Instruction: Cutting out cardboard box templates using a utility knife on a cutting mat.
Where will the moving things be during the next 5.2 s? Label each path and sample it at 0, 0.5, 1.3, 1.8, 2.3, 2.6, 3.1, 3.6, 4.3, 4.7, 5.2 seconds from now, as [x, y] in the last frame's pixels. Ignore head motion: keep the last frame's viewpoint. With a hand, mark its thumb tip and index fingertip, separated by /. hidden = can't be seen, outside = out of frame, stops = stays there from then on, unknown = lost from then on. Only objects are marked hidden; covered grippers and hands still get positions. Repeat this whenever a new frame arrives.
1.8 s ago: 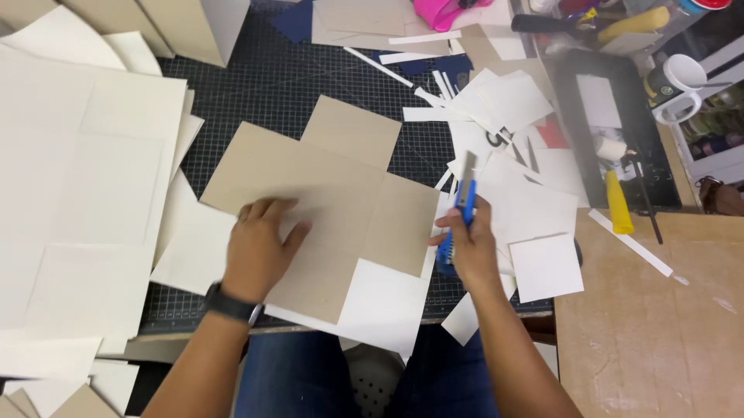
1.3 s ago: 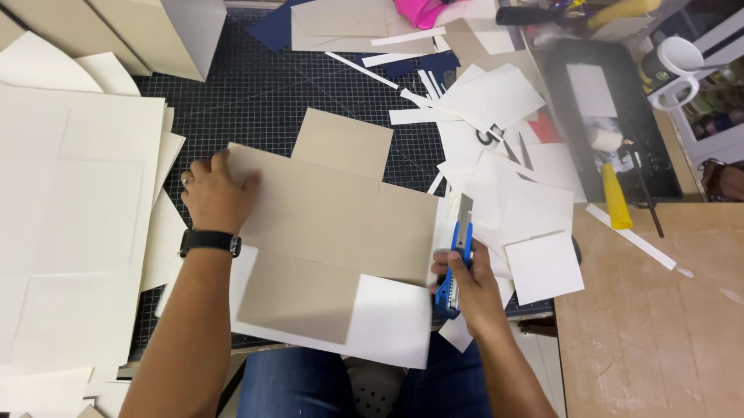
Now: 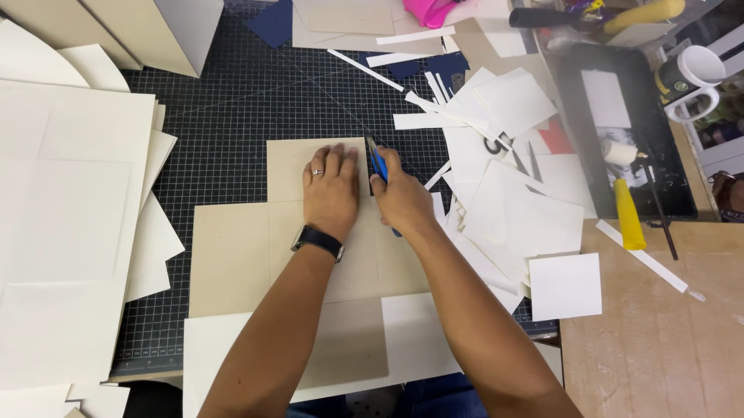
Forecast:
blue utility knife: [380, 171] [374, 173] [392, 227] [476, 287] [388, 280] [382, 280] [378, 278] [380, 306] [393, 361] [417, 354] [476, 323]
cross-shaped cardboard box template: [323, 250] [323, 250] [323, 250] [310, 234] [310, 194] stops
white paper square offcut: hidden hidden hidden hidden hidden hidden hidden hidden [409, 271] [408, 276] [465, 260]
left hand: [357, 172]/[355, 153] [356, 172]/[354, 153] [357, 179]/[357, 161] [333, 362]/[359, 337] [361, 277]/[363, 258] [361, 273]/[363, 258] [364, 273]/[364, 256] [366, 273]/[363, 257] [362, 275]/[360, 259] [362, 273]/[362, 255] [381, 285]/[379, 269]
right hand: [374, 180]/[377, 155] [367, 182]/[371, 158] [386, 235]/[386, 208] [465, 293]/[487, 247] [382, 297]/[393, 254] [379, 302]/[387, 257] [380, 300]/[381, 260] [382, 334]/[381, 291] [392, 389]/[394, 336] [412, 385]/[418, 334] [474, 348]/[476, 305]

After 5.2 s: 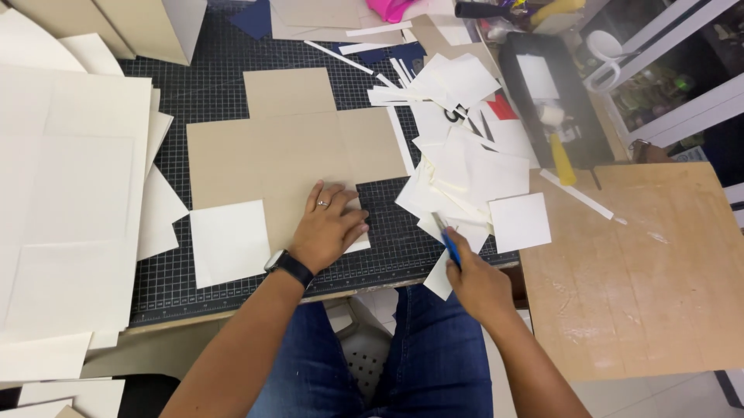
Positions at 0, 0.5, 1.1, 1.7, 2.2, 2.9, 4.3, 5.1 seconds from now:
blue utility knife: [450, 246] [441, 205] [403, 151] [400, 153] [404, 175] [412, 215] [372, 194] [323, 233]
cross-shaped cardboard box template: [300, 153] [297, 166] [294, 167] [294, 167] [294, 167] [294, 167] [299, 159] [292, 141]
left hand: [367, 227]/[364, 216] [359, 233]/[363, 210] [377, 159]/[380, 147] [378, 163]/[381, 146] [381, 163]/[380, 147] [380, 163]/[380, 147] [316, 254]/[315, 238] [286, 222]/[277, 204]
right hand: [450, 265]/[448, 233] [435, 220]/[444, 184] [400, 163]/[403, 134] [400, 163]/[400, 140] [403, 189]/[403, 166] [412, 232]/[412, 205] [367, 196]/[380, 169] [327, 249]/[313, 214]

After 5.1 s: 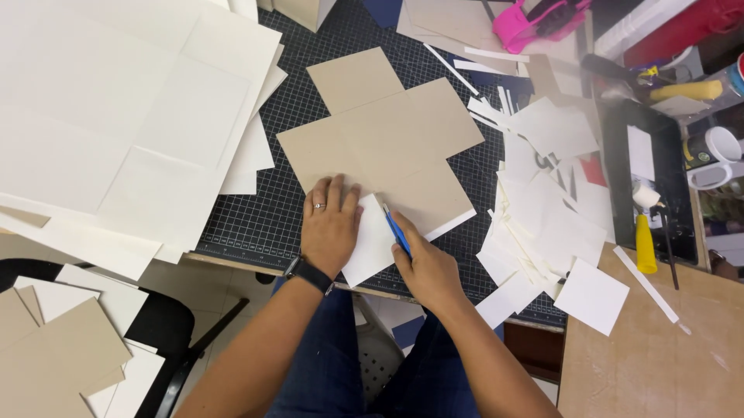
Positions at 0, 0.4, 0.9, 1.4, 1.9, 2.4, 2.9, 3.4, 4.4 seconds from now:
blue utility knife: [398, 232] [395, 230] [390, 223] [399, 240] [414, 264] [428, 292] [432, 304] [448, 292] [480, 290]
cross-shaped cardboard box template: [388, 135] [388, 135] [388, 135] [388, 135] [388, 135] [388, 135] [388, 135] [390, 169] [389, 168]
white paper square offcut: hidden hidden hidden hidden hidden hidden [373, 235] [396, 281] [378, 278]
left hand: [360, 209]/[357, 188] [360, 208]/[357, 188] [359, 208]/[355, 189] [357, 207]/[355, 189] [358, 207]/[356, 188] [360, 207]/[356, 186] [349, 256]/[358, 257] [385, 300]/[390, 280] [330, 190]/[316, 163]
right hand: [396, 249]/[394, 212] [396, 247]/[393, 211] [397, 243]/[391, 212] [408, 263]/[401, 230] [421, 288]/[414, 253] [433, 317]/[428, 276] [412, 315]/[417, 298] [416, 293]/[434, 286] [462, 279]/[475, 278]

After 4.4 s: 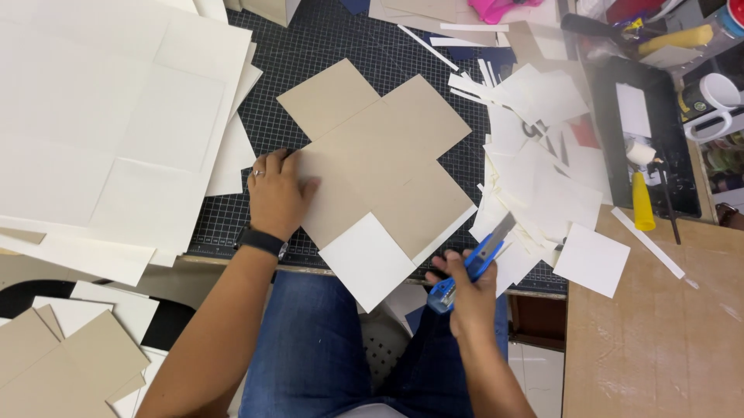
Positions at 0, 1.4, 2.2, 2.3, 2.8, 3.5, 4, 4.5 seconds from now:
blue utility knife: [472, 264] [410, 232] [461, 243] [477, 240] [465, 227] [645, 204] [489, 152] [479, 152]
white paper square offcut: [367, 261] [436, 224] [436, 224] [436, 224] [424, 218] [537, 209] hidden hidden
left hand: [315, 181]/[299, 156] [386, 211]/[390, 196] [385, 211]/[386, 196] [385, 212]/[386, 196] [386, 211]/[383, 202] [415, 188]/[418, 176] [447, 153]/[449, 139] [447, 154]/[449, 139]
right hand: [452, 254]/[467, 253] [400, 248]/[414, 217] [432, 258]/[459, 241] [454, 253]/[473, 249] [437, 219]/[454, 229] [612, 197]/[636, 210] [478, 166]/[493, 137] [472, 166]/[483, 140]

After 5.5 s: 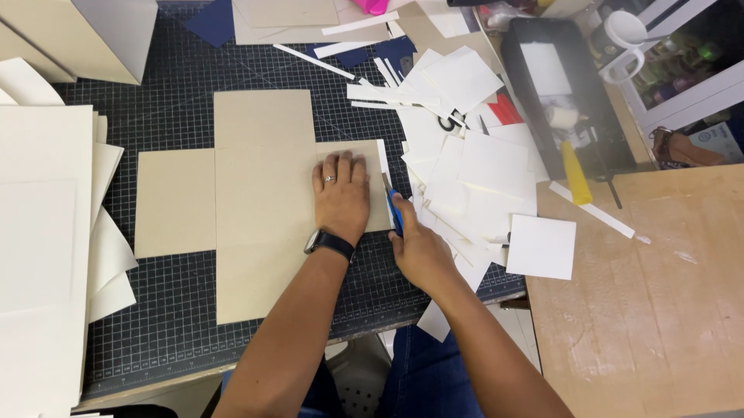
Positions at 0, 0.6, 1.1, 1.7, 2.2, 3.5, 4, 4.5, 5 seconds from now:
blue utility knife: [395, 211] [404, 261] [435, 272] [384, 317] [360, 350] [354, 203] [339, 195] [334, 197] [327, 195]
cross-shaped cardboard box template: [266, 195] [266, 195] [266, 195] [270, 194] [270, 196] [280, 279] stops
left hand: [367, 180]/[360, 160] [366, 179]/[359, 161] [360, 174]/[360, 158] [212, 151]/[194, 128] [211, 162]/[192, 136] [313, 185]/[315, 170] stops
right hand: [393, 238]/[393, 203] [401, 293]/[403, 252] [426, 291]/[432, 246] [361, 335]/[373, 322] [338, 362]/[347, 348] [346, 225]/[361, 181] [331, 212]/[340, 173] [330, 216]/[336, 178] [326, 219]/[331, 182]

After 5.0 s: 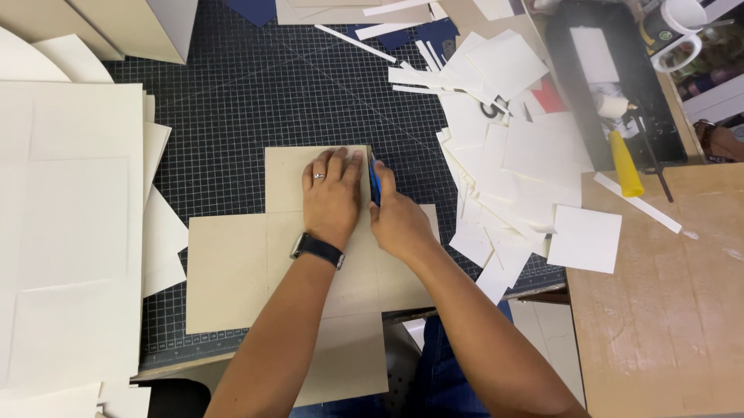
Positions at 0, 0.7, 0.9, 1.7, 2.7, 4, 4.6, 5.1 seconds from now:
blue utility knife: [374, 181] [379, 210] [380, 220] [402, 244] [471, 246] [472, 256] [473, 262] [496, 255]
cross-shaped cardboard box template: [322, 261] [322, 261] [322, 261] [322, 261] outside outside stops
white sheet with cardboard cross glued on: [58, 225] [58, 225] [58, 225] [58, 225] [58, 225] [58, 225] outside [268, 199]
left hand: [360, 173]/[359, 156] [360, 175]/[359, 156] [360, 174]/[360, 155] [353, 175]/[360, 158] outside outside outside outside
right hand: [373, 205]/[378, 169] [376, 237]/[378, 200] [379, 248]/[379, 209] [394, 274]/[407, 227] [451, 258]/[462, 243] [451, 266]/[463, 256] [454, 271]/[463, 255] [472, 275]/[477, 257]

